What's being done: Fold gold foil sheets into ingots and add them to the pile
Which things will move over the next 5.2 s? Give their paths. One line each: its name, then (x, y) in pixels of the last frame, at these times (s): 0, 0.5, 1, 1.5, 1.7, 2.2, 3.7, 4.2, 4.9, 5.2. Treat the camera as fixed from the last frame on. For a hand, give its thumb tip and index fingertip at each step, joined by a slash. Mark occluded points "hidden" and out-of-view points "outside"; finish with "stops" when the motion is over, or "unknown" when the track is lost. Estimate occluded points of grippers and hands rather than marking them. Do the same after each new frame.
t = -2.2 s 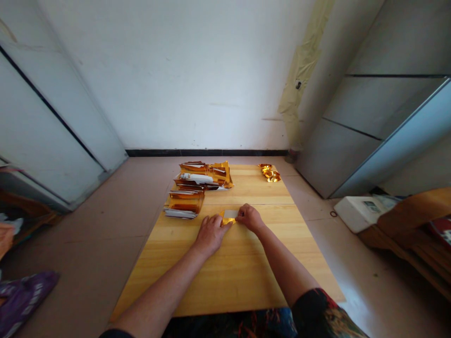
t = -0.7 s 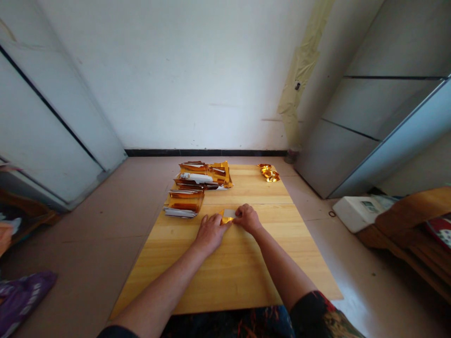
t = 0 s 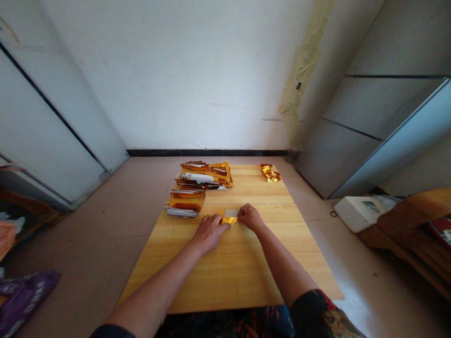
right hand: (241, 218)/(238, 218) (241, 217)/(239, 218) (237, 220)/(238, 216) (231, 221)/(237, 216) (233, 217)/(237, 214) (239, 214)/(237, 213) (239, 233)/(235, 221) (238, 231)/(233, 223) (234, 222)/(229, 221) (235, 230)/(230, 222)

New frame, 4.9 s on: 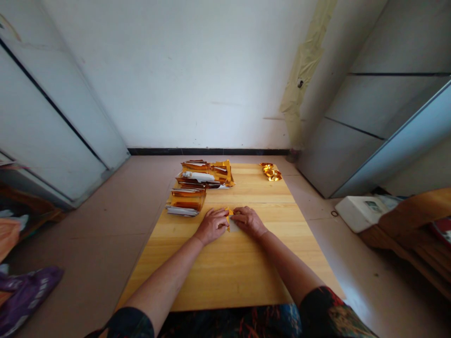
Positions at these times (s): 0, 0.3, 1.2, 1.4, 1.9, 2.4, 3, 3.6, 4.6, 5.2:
right hand: (234, 220)/(230, 219) (235, 229)/(231, 221) (235, 223)/(230, 220) (237, 222)/(230, 222) (235, 226)/(233, 227) (233, 222)/(233, 223) (231, 222)/(232, 222) (229, 224)/(233, 222) (235, 220)/(237, 217) (240, 219)/(238, 216)

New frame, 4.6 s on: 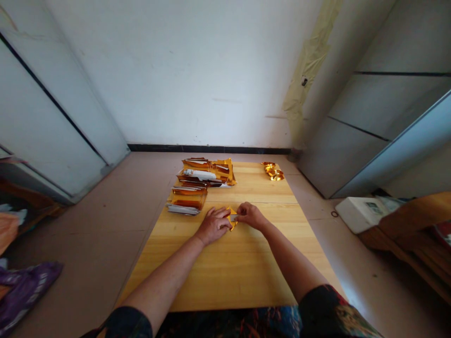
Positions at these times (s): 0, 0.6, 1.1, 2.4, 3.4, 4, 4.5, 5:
right hand: (237, 219)/(239, 216) (241, 219)/(239, 215) (238, 219)/(238, 215) (233, 233)/(230, 236) (236, 231)/(236, 234) (236, 226)/(237, 228) (234, 226)/(236, 228) (236, 223)/(237, 225)

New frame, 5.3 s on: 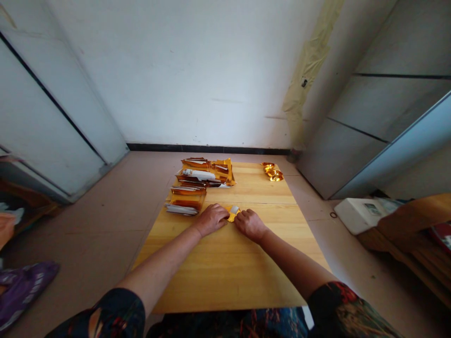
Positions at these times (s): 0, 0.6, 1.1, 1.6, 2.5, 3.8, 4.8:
left hand: (227, 221)/(230, 218) (225, 217)/(229, 218) (227, 216)/(229, 219) (224, 211)/(229, 204) (226, 209)/(232, 203) (227, 213)/(232, 213) (224, 217)/(232, 213)
right hand: (237, 223)/(238, 223) (239, 220)/(239, 222) (238, 217)/(238, 219) (241, 214)/(240, 215) (240, 212)/(241, 212) (240, 213)/(238, 214) (240, 209)/(237, 210)

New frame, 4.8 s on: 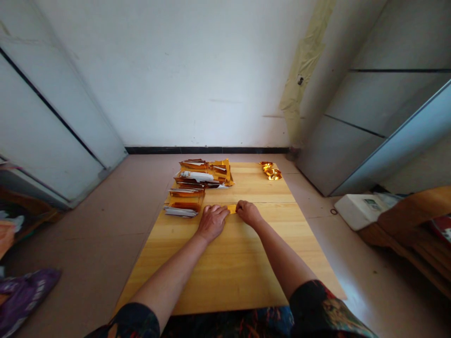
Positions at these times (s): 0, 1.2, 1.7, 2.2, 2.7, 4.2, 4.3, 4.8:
left hand: (223, 218)/(231, 214) (219, 219)/(229, 215) (219, 220)/(229, 215) (222, 213)/(225, 213) (221, 214)/(223, 212) (226, 214)/(231, 207) stops
right hand: (240, 209)/(236, 211) (242, 213)/(240, 210) (249, 210)/(245, 208) (235, 212)/(232, 210) (227, 213)/(231, 210) (236, 213)/(235, 211) stops

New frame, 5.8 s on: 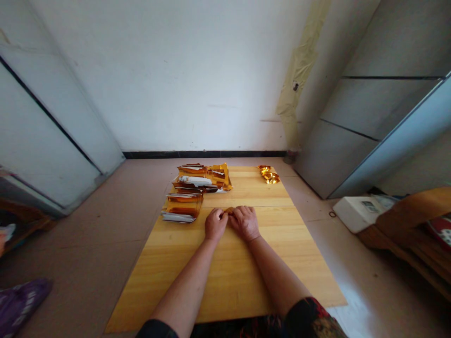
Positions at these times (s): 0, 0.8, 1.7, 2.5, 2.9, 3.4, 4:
right hand: (231, 215)/(232, 213) (235, 211)/(236, 215) (235, 211)/(236, 212) (240, 212)/(240, 217) stops

